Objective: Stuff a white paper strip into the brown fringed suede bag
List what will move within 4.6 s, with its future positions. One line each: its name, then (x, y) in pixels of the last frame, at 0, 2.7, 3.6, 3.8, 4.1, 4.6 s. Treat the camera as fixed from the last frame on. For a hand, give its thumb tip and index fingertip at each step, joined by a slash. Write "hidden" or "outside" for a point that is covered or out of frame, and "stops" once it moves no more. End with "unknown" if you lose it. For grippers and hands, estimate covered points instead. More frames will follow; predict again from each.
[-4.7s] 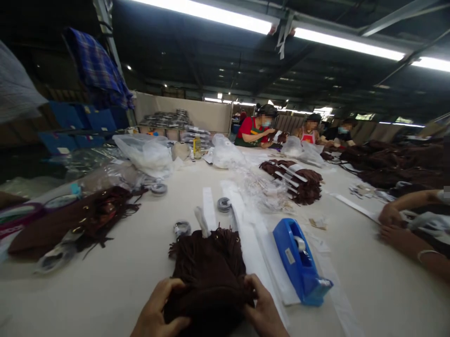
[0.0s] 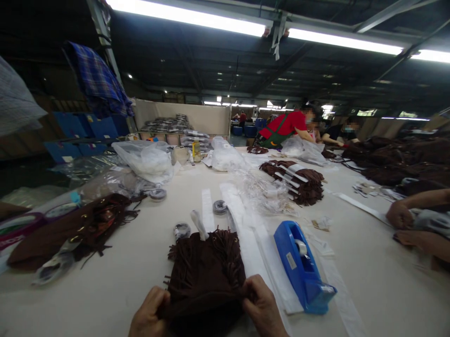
left hand: (172, 307)/(167, 314) (209, 313)/(211, 321) (212, 313)/(212, 317) (214, 313)/(213, 317) (205, 319)/(207, 322) (174, 311)/(178, 287)
right hand: (247, 299)/(246, 299) (245, 307)/(231, 302) (226, 333)/outside unknown

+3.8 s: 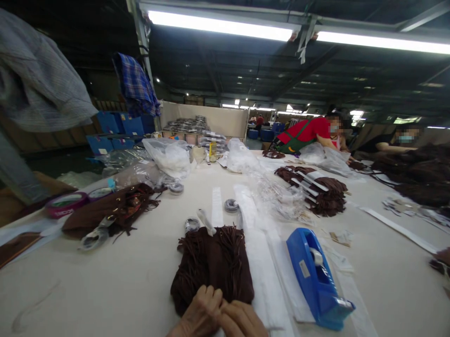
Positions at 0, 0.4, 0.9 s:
left hand: (222, 304)/(221, 307) (214, 307)/(215, 310) (186, 294)/(190, 273)

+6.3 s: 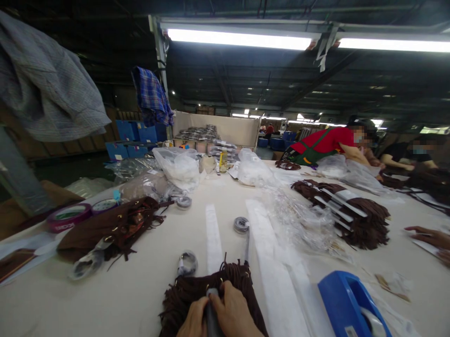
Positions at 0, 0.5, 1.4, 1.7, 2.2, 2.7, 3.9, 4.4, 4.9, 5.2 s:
brown fringed suede bag: (213, 309) (213, 306) (209, 313) (209, 318) (215, 318) (216, 320) (216, 335) (218, 323) (216, 321) (218, 330)
right hand: (217, 294)/(217, 295) (214, 309)/(217, 299) (200, 292)/(202, 287) (205, 296)/(205, 295) (211, 301)/(213, 301) (214, 297)/(216, 297) outside/(222, 319) outside/(228, 314) outside/(227, 323) outside/(238, 329)

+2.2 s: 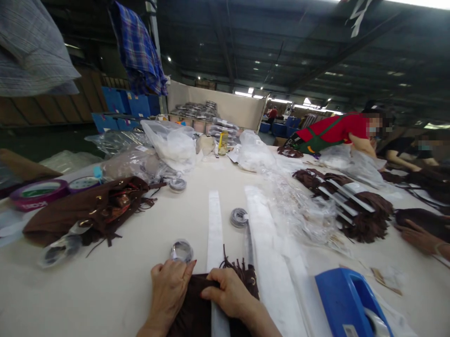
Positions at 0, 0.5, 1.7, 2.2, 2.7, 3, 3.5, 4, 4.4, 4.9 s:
brown fringed suede bag: (207, 311) (208, 313) (208, 330) (210, 317) (208, 314) (210, 326) (212, 331) (211, 325) (213, 328) (214, 333)
left hand: (191, 262)/(190, 270) (189, 262)/(187, 267) (209, 279)/(212, 270) (213, 293)/(210, 270) (214, 293)/(215, 280) (222, 291)/(224, 271) (214, 291)/(217, 271) (215, 294)/(219, 275) (217, 295)/(220, 277) (217, 295)/(220, 279)
right hand: (203, 294)/(205, 293) (207, 290)/(209, 289) outside/(215, 316) (231, 334)/(221, 309) (230, 332)/(220, 318) outside/(233, 329) (250, 322)/(243, 290) (234, 303)/(223, 291) (257, 294)/(247, 277) (251, 284)/(243, 269)

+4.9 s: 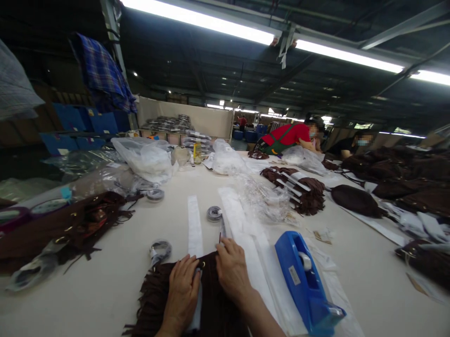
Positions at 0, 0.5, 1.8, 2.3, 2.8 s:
brown fringed suede bag: (197, 300) (193, 316) (195, 312) (191, 312) (187, 317)
left hand: (198, 272)/(200, 261) (198, 272)/(200, 261) outside/(159, 324) outside outside
right hand: (224, 257)/(217, 248) outside/(247, 320) unknown

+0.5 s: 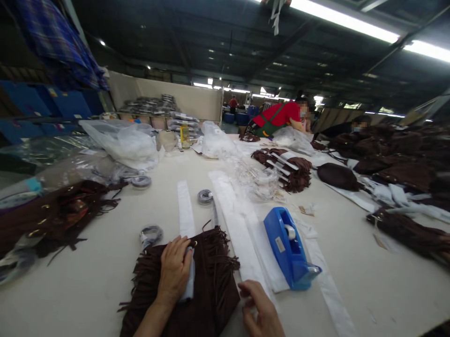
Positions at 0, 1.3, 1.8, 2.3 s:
left hand: (189, 251)/(191, 241) (148, 333)/(152, 300) (123, 335)/(132, 313) outside/(122, 333)

